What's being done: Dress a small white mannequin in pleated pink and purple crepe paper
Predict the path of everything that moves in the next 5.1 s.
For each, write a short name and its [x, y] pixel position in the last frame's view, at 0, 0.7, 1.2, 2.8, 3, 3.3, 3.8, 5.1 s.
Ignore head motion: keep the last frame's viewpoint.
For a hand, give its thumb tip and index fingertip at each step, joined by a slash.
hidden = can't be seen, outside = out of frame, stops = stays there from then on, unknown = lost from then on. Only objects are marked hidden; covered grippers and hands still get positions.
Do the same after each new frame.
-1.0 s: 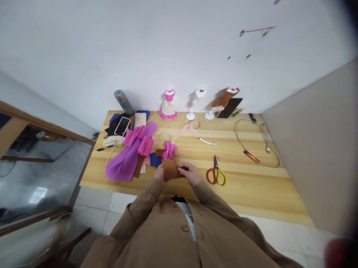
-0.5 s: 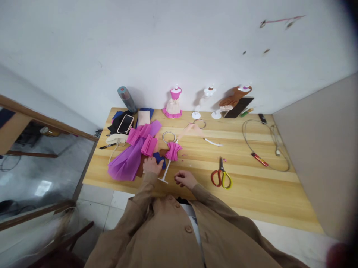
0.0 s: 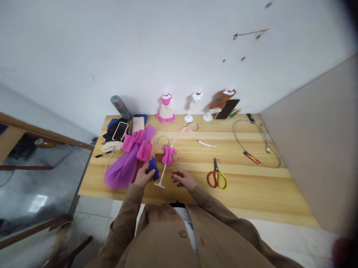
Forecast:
blue crepe paper strip: [153, 168] [183, 178] [175, 177] [183, 180] [184, 182] [190, 182] [196, 184] [183, 185]
left hand: [157, 169]/[156, 169] [176, 172]/[174, 176] [169, 169]/[170, 172] [176, 179]/[176, 172] [180, 183]/[180, 179] [183, 185]/[181, 185] [187, 192]/[182, 191] [152, 175]/[152, 169]
right hand: [171, 176]/[172, 173] [181, 172]/[185, 171] [181, 174]/[185, 171] [190, 174]/[191, 173] [191, 177]/[192, 176] [202, 170]/[205, 169] [211, 166]/[213, 164] [192, 170]/[194, 169]

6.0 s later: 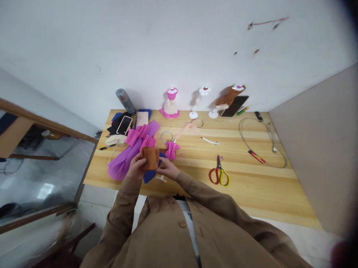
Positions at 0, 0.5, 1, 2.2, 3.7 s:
brown crepe paper piece: [150, 159] [177, 174] [185, 167] [185, 167] [188, 168]
blue crepe paper strip: [150, 175] [147, 166] stops
left hand: [146, 160]/[147, 154] [174, 172]/[171, 170] [171, 161]/[172, 164] [160, 158]/[162, 158] [166, 159]/[167, 160]
right hand: [156, 170]/[156, 160] [183, 174]/[178, 167] [191, 165]/[191, 166] [191, 170]/[189, 166] [165, 166]/[166, 166]

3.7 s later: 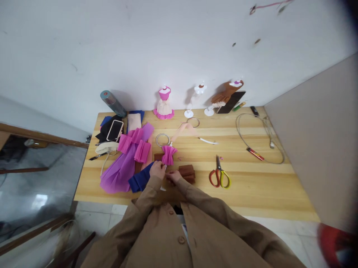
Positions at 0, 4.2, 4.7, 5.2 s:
small white mannequin in pleated pink paper: [168, 156] [163, 172] stops
left hand: [163, 166]/[164, 167] [158, 164]/[169, 154] unknown
right hand: [162, 173]/[163, 172] [176, 182]/[184, 187] [175, 183]/[182, 189] [174, 183]/[181, 187]

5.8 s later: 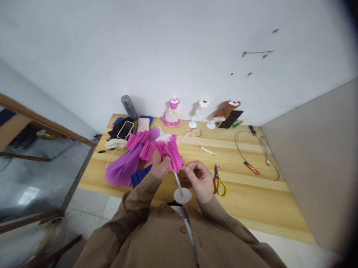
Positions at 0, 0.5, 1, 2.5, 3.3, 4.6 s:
left hand: [171, 154]/[174, 150] [174, 158]/[176, 157] [176, 161]/[179, 159] [175, 158]/[174, 160] [176, 158]/[174, 162] [180, 168]/[178, 167]
right hand: [183, 166]/[186, 171] [179, 161]/[179, 166] [179, 162]/[178, 166] [179, 162]/[178, 165] [180, 163]/[178, 169] [178, 168]/[178, 174]

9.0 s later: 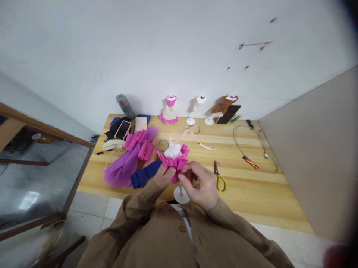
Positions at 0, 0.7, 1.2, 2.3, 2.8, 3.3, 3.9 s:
left hand: [176, 166]/[177, 169] [179, 164]/[181, 166] [181, 166]/[184, 161] [174, 152]/[181, 153] [169, 147]/[183, 148] [172, 152]/[178, 159] [171, 152]/[174, 159]
right hand: [181, 171]/[183, 175] [183, 167]/[185, 175] [182, 169]/[186, 175] [184, 158]/[182, 160] [183, 158]/[181, 159] [177, 159]/[177, 158] [177, 159]/[178, 159]

